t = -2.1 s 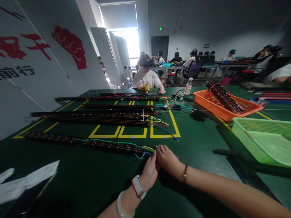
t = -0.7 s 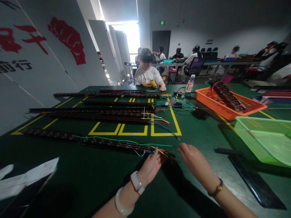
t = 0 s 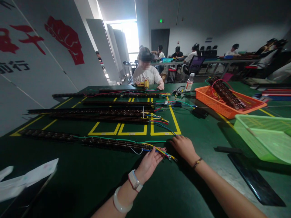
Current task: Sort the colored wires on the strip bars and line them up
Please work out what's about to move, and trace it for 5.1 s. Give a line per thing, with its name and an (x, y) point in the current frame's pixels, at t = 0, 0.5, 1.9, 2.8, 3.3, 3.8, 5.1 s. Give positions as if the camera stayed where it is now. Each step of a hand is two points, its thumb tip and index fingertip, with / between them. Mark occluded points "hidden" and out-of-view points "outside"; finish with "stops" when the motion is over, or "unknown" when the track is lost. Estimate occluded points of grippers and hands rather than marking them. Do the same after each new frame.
left hand: (155, 146)/(161, 148) (155, 147)/(162, 147) (156, 146)/(162, 151) (158, 149)/(162, 152) (159, 150)/(161, 152) (160, 150)/(163, 156) (165, 155)/(167, 169)
right hand: (171, 141)/(174, 142) (167, 158)/(171, 160) (170, 149)/(176, 159) (171, 152)/(178, 160) (170, 148)/(176, 160) (165, 154)/(170, 163) (158, 153)/(156, 141)

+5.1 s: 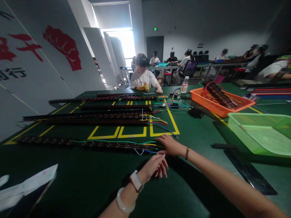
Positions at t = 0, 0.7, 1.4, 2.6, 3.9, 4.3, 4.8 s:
black strip bar with long green wire: (85, 145) (85, 145) (85, 145) (94, 143) (83, 145) (86, 145) (89, 146)
left hand: (165, 153)/(167, 166) (159, 149)/(167, 158) (159, 149)/(161, 150) (158, 146)/(159, 142) (156, 145)/(160, 148) stops
right hand: (158, 153)/(155, 141) (156, 151)/(162, 151) (159, 151)/(159, 153) (174, 166)/(177, 164) (173, 139)/(177, 141) (173, 141)/(178, 144) (168, 163)/(171, 159)

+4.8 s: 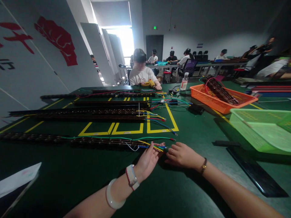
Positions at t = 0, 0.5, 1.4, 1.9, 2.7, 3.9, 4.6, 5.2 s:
left hand: (154, 142)/(158, 144) (153, 141)/(161, 142) (156, 144)/(160, 144) (155, 143)/(161, 144) (155, 143)/(163, 149) (160, 146)/(170, 156) (164, 151)/(172, 163) (165, 152)/(172, 164)
right hand: (166, 162)/(170, 158) (168, 148)/(171, 152) (169, 144)/(174, 149) (170, 160)/(174, 159) (171, 143)/(177, 147) (166, 147)/(171, 153) (166, 150)/(172, 153) (166, 146)/(166, 144)

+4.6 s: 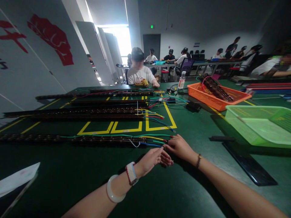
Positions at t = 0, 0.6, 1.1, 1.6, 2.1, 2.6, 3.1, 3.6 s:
left hand: (163, 147)/(170, 158) (163, 147)/(170, 159) (164, 147)/(171, 159) (163, 148)/(170, 158) (165, 149)/(170, 158) (165, 148)/(171, 159) (163, 147)/(170, 158) (146, 139)/(148, 137)
right hand: (164, 146)/(170, 149) (165, 143)/(164, 140) (177, 143)/(176, 135) (204, 151)/(208, 142) (156, 145)/(154, 133) (154, 145)/(159, 145) (154, 141)/(159, 143) (154, 125)/(156, 126)

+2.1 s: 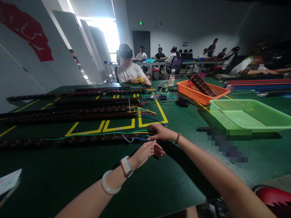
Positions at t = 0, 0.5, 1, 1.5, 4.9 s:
black strip bar with long green wire: (61, 142) (60, 143) (60, 142) (63, 135) (76, 121)
left hand: (158, 141)/(163, 149) (158, 141)/(164, 150) (156, 140)/(163, 149) (140, 134)/(141, 132) unknown
right hand: (150, 140)/(147, 129) (148, 140)/(153, 139) (148, 136)/(153, 137) (147, 121)/(149, 123) (128, 102)/(137, 111)

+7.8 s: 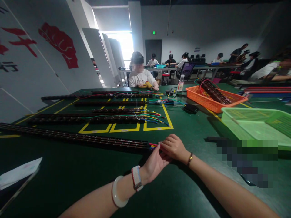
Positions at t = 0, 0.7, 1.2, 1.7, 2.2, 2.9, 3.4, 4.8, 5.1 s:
left hand: (161, 145)/(168, 145) (159, 143)/(167, 145) (158, 143)/(168, 147) (158, 143)/(171, 147) (158, 144)/(173, 154) (158, 144)/(171, 156) (160, 144)/(168, 156) (167, 151)/(168, 154) (169, 153)/(168, 157)
right hand: (161, 147)/(159, 146) (162, 152)/(156, 146) (166, 148)/(163, 146) (163, 143)/(168, 147) (161, 137)/(165, 140) (165, 146)/(172, 150) (162, 139)/(166, 141) (165, 147)/(172, 145) (164, 147)/(164, 136)

